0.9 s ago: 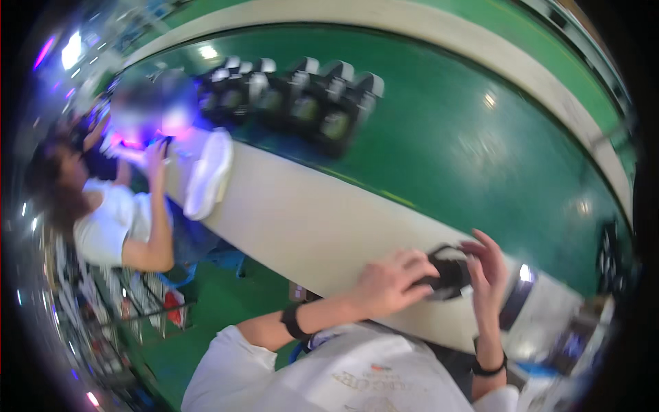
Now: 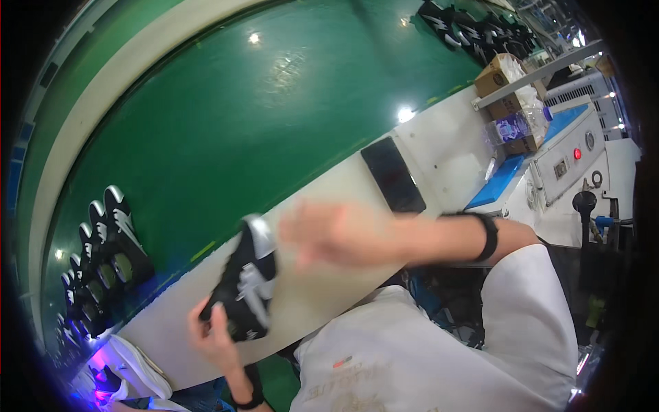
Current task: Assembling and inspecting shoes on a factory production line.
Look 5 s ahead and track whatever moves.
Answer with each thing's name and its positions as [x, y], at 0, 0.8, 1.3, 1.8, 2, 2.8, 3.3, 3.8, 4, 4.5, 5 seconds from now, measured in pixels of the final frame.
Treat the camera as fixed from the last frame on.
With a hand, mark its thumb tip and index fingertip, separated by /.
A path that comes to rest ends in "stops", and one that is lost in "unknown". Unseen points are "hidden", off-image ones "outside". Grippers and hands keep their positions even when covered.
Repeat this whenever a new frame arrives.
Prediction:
black and silver shoe: [245, 280] [221, 289] [207, 295] stops
black and silver shoe: [439, 23] [433, 22] [394, 28] [263, 260] [270, 296] [276, 302] [291, 288] [335, 262] [344, 263] [295, 270] [283, 272]
left hand: [217, 306]/[210, 300] [296, 286]/[261, 266] [289, 271]/[266, 250] [277, 294]/[237, 270] [294, 309]/[275, 284] [320, 332]/[320, 326] [284, 308]/[271, 293] [271, 313]/[256, 303] [266, 308]/[250, 303] [224, 311]/[213, 293] [217, 305]/[200, 286]
right hand: [303, 263]/[292, 246] [432, 37]/[454, 31] [395, 37]/[411, 31] [316, 233]/[274, 222] [321, 262]/[277, 263] [328, 274]/[285, 274] [300, 298]/[271, 285] [313, 305]/[289, 289] [310, 309]/[292, 289] [530, 215]/[534, 203] [518, 205]/[515, 196]

